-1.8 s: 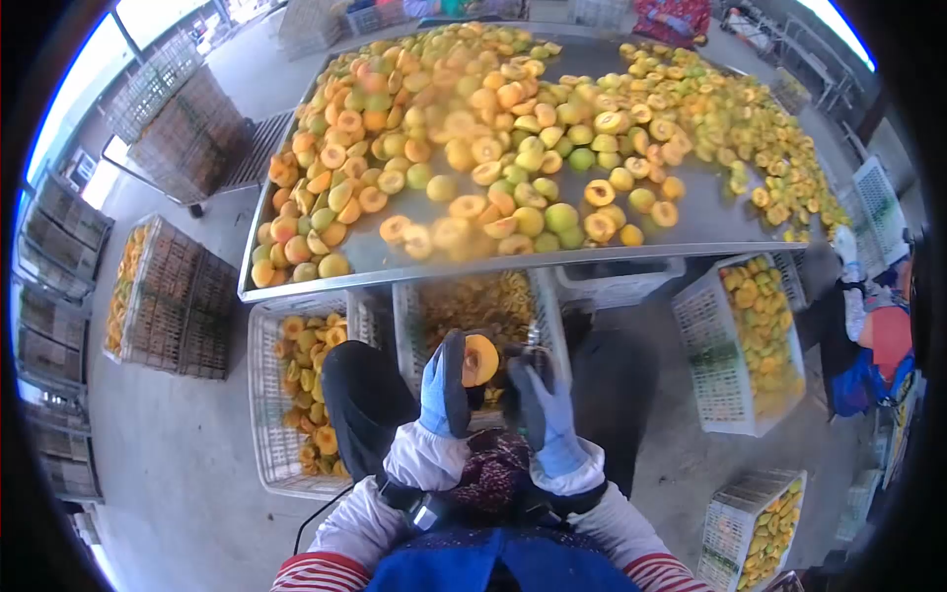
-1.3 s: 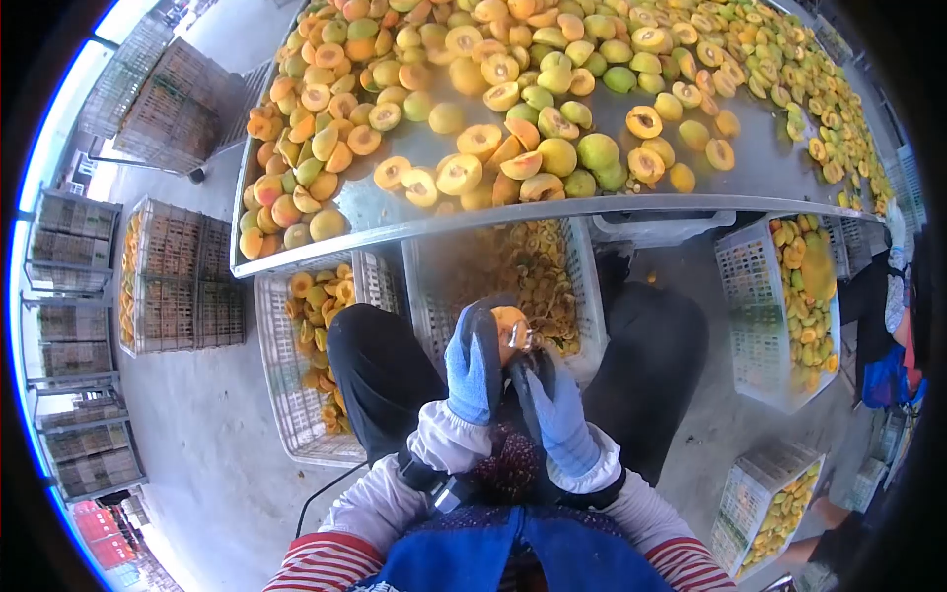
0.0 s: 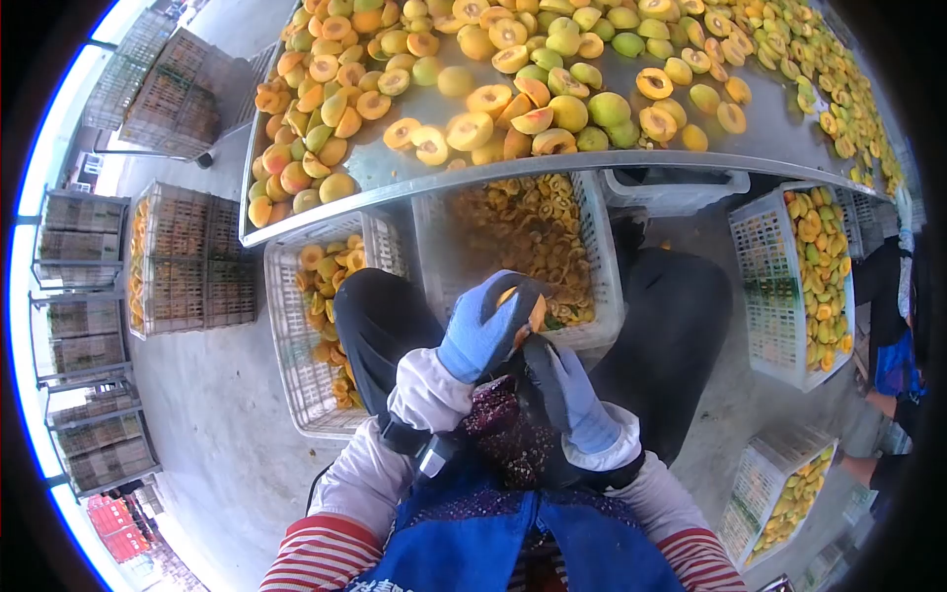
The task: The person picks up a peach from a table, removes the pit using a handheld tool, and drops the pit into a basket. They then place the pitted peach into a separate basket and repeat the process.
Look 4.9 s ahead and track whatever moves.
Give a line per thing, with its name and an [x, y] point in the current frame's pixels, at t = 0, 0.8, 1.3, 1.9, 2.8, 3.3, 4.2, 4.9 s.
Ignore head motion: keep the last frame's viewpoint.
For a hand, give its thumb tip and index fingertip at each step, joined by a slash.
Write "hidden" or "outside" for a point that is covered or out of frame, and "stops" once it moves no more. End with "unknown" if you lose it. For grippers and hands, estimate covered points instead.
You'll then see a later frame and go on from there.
metal pitting tool: [530, 334] [518, 311] [544, 268] [526, 311] [539, 337] [536, 349] [535, 361] [522, 324]
yellow peach half: [429, 145] [429, 145] [465, 203] [521, 296] [539, 311] [535, 326] [540, 329] hidden
left hand: [528, 295]/[536, 290] [342, 233]/[313, 227] [465, 206]/[447, 180] [501, 274]/[518, 264] [530, 289]/[529, 282] [532, 309]/[534, 308] [539, 314]/[553, 302] [353, 196]/[342, 197]
right hand: [535, 355]/[521, 349] [537, 316]/[510, 344] [545, 286]/[526, 296] [535, 345]/[551, 309] [539, 359]/[543, 335] [539, 364]/[540, 356] [553, 345]/[549, 383] [536, 327]/[517, 361]

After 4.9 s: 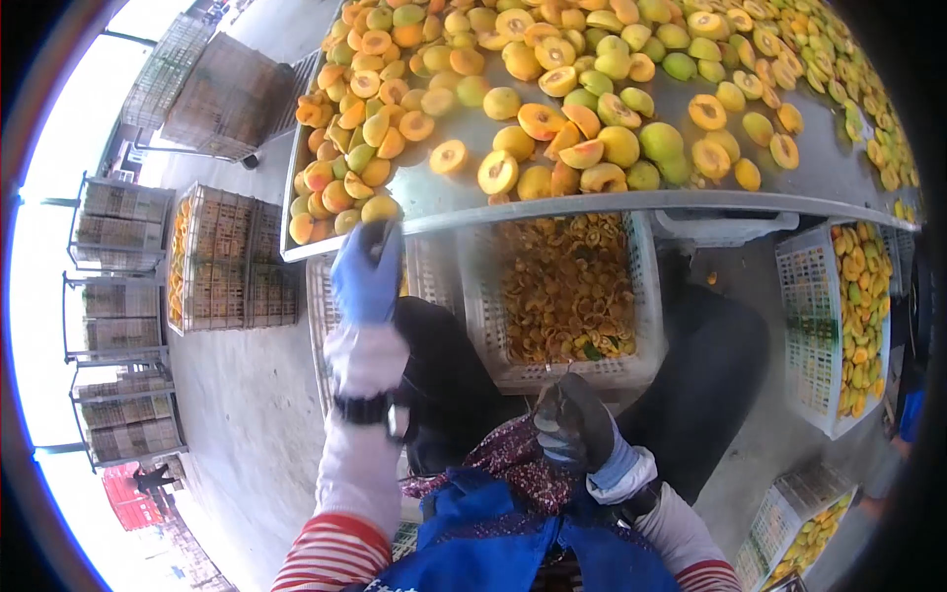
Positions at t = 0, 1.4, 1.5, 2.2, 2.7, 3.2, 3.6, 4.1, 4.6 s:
metal pitting tool: [558, 373] [559, 372] [559, 378] [561, 394] [562, 390] [569, 404] [595, 386] [569, 352] [568, 325]
yellow peach half: [497, 172] [559, 353] [559, 357] [568, 373] [573, 365] [581, 369] [544, 346] hidden hidden
yellow peach half: [447, 157] [447, 157] [447, 157] [447, 157] [447, 157] [447, 157] [447, 157] [447, 157] [568, 297]
left hand: [392, 231]/[382, 230] [541, 344]/[549, 325] [545, 346]/[551, 330] [578, 361]/[577, 362] [572, 363]/[578, 342] [581, 354]/[589, 355] [520, 320]/[544, 317] [466, 175]/[422, 158] [556, 285]/[563, 270]
right hand: [572, 376]/[549, 410] [553, 398]/[564, 371] [551, 406]/[562, 376] [560, 415]/[551, 410] [570, 393]/[550, 429] [580, 392]/[564, 434] [614, 375]/[600, 413] [578, 363]/[549, 389] [569, 356]/[567, 338]

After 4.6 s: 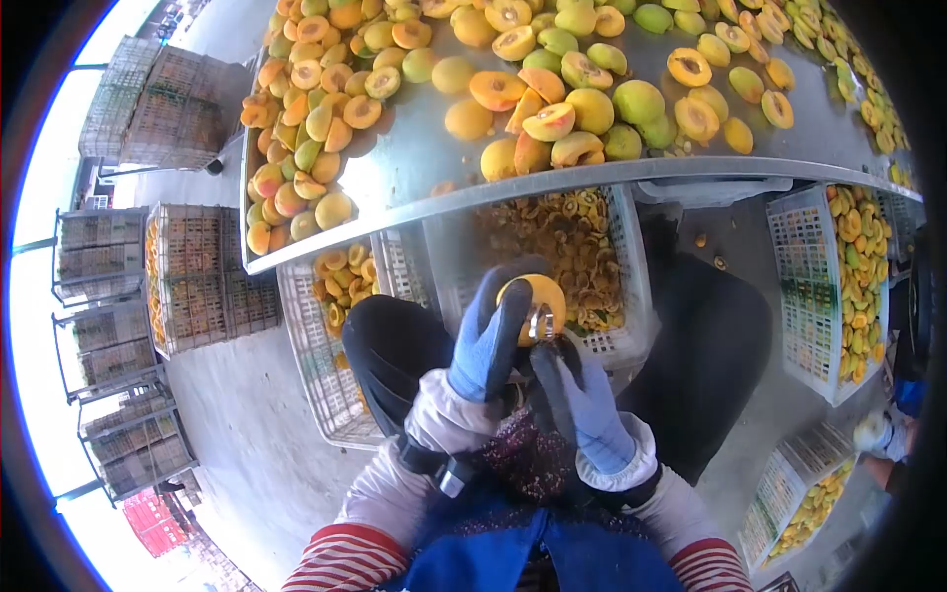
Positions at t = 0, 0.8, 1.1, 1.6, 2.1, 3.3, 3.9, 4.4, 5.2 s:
metal pitting tool: [543, 326] [556, 376] [563, 378] [560, 386] [566, 387] [565, 389] [561, 350] [521, 352] [545, 375]
yellow peach half: [536, 306] [556, 364] [559, 366] [563, 367] [563, 375] [304, 306] hidden hidden hidden
yellow peach half: [468, 120] [468, 120] [468, 120] [468, 120] [468, 120] [468, 120] [464, 122] [513, 335] [544, 357]
left hand: [524, 286]/[533, 264] [532, 357]/[543, 335] [544, 368]/[543, 335] [556, 360]/[557, 344] [556, 368]/[572, 351] [317, 306]/[279, 295] [483, 144]/[464, 106] [476, 310]/[511, 307] [522, 345]/[533, 327]
right hand: [546, 362]/[544, 339] [552, 415]/[562, 377] [554, 410]/[564, 373] [556, 411]/[558, 389] [566, 412]/[557, 400] [578, 385]/[557, 427] [572, 354]/[526, 378] [533, 380]/[531, 353] [542, 406]/[559, 364]

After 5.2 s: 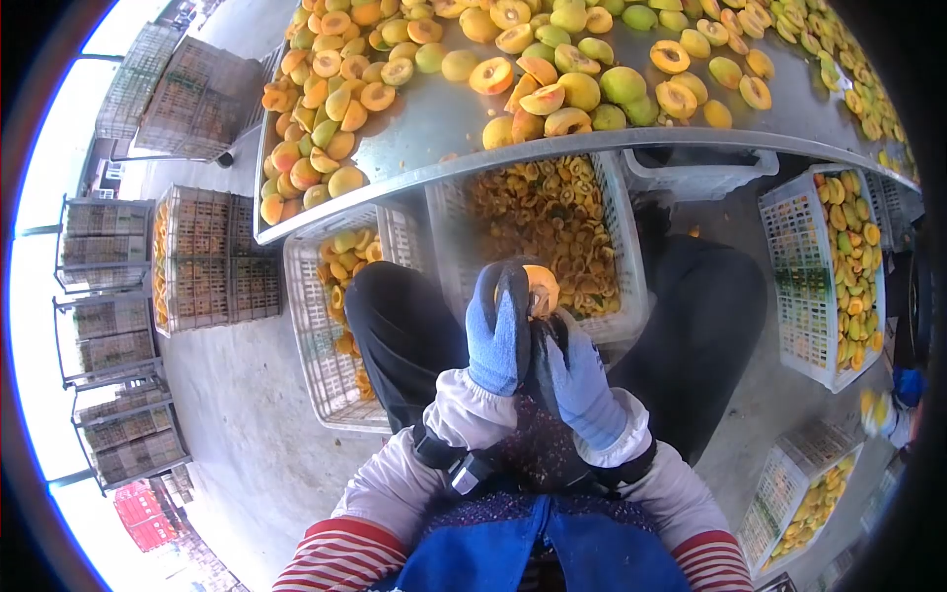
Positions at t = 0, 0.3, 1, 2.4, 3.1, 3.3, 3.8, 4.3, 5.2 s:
metal pitting tool: [539, 314] [546, 325] [535, 303] [555, 277] [538, 325] [541, 338] [525, 359] [507, 391] [630, 487]
yellow peach half: hidden hidden hidden [514, 286] [531, 309] [538, 315] [530, 326] [395, 306] [377, 298]
left hand: [516, 275]/[526, 266] [547, 287]/[549, 273] [400, 179]/[379, 159] [508, 289]/[514, 257] [510, 292]/[523, 282] [523, 302]/[529, 294] [507, 312]/[533, 305] [350, 289]/[386, 275] [340, 291]/[370, 278]
right hand: [536, 344]/[552, 305] [560, 351]/[521, 365] [548, 310]/[527, 350] [543, 310]/[527, 303] [536, 359]/[546, 330] [537, 362]/[532, 363] [547, 342]/[535, 390] [506, 417]/[536, 380] [462, 486]/[456, 451]

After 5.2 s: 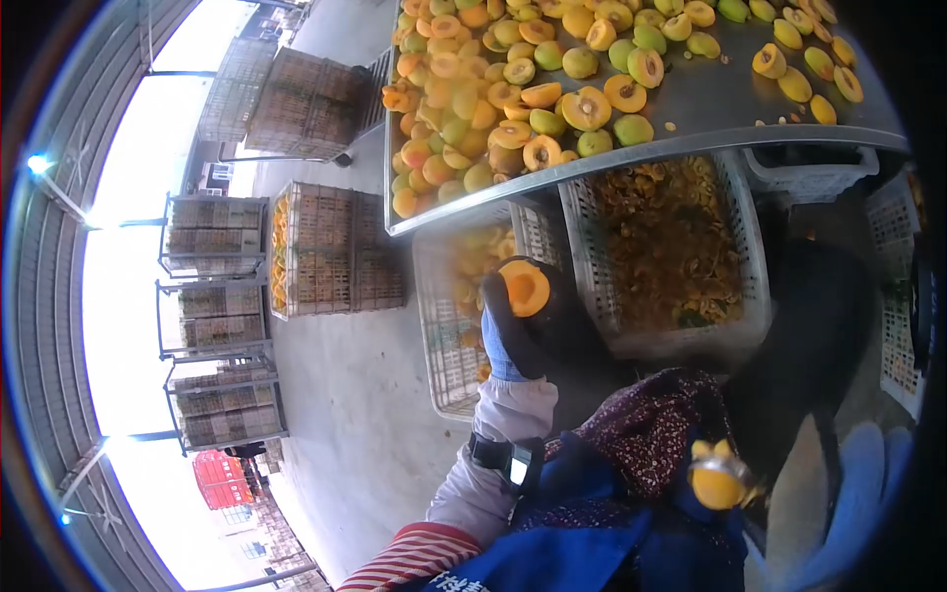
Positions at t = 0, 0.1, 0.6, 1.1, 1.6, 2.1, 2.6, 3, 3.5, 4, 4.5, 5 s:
metal pitting tool: [744, 490] [710, 505] [659, 331] [671, 282] [681, 260] [667, 295] [675, 316] [679, 327] [670, 345] [666, 354] [673, 328] [663, 295]
yellow peach half: [586, 108] [586, 108] [586, 108] [595, 103] [642, 249] [653, 279] [671, 290] [671, 296] [676, 316] [675, 321] [442, 268] hidden
yellow peach half: [542, 152] [542, 152] [542, 152] [542, 152] [542, 152] [542, 152] [542, 152] [542, 152] [542, 152] [542, 152] [542, 152] [570, 145]
left hand: [486, 280]/[514, 269] [487, 279]/[517, 268] [451, 256]/[430, 253] [611, 112]/[579, 88] [628, 232]/[632, 227] [629, 271]/[635, 252] [674, 274]/[676, 269] [681, 294]/[676, 264] [680, 310]/[690, 293] [638, 283]/[673, 292] [441, 262]/[421, 258] [572, 139]/[554, 135]
right hand: [589, 477]/[593, 440] [608, 479]/[614, 440] [667, 363]/[683, 340] [683, 306]/[669, 307] [692, 281]/[668, 284] [658, 346]/[671, 309] [675, 345]/[668, 343] [687, 325]/[663, 372] [686, 337]/[675, 378] [684, 339]/[670, 385] [686, 327]/[659, 359] [670, 302]/[646, 323]

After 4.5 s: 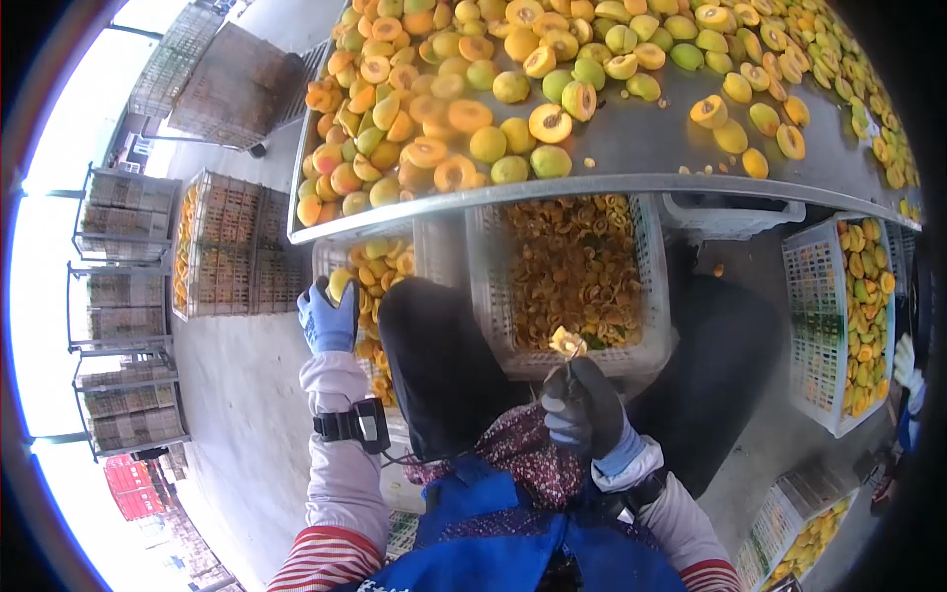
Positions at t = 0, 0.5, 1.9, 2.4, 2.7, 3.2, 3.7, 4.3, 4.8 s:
metal pitting tool: [570, 363] [562, 327] [568, 337] [568, 346] [568, 355] [565, 362] [568, 373] [565, 378] [555, 373]
yellow peach half: [456, 175] [484, 169] [538, 327] [564, 333] [572, 335] [562, 340] [569, 352] [574, 355] [555, 350]
left hand: [340, 279]/[321, 272] [487, 164]/[469, 157] [523, 309]/[538, 306] [538, 318]/[549, 303] [560, 321]/[569, 309] [567, 327]/[571, 319] [567, 337]/[573, 325] [565, 338]/[585, 328] [548, 340]/[563, 326]
right hand: [583, 362]/[555, 392] [568, 334]/[543, 353] [560, 371]/[568, 356] [563, 383]/[580, 354] [569, 376]/[567, 363] [571, 367]/[550, 404] [570, 375]/[550, 403] [573, 381]/[559, 431] [567, 381]/[543, 423]

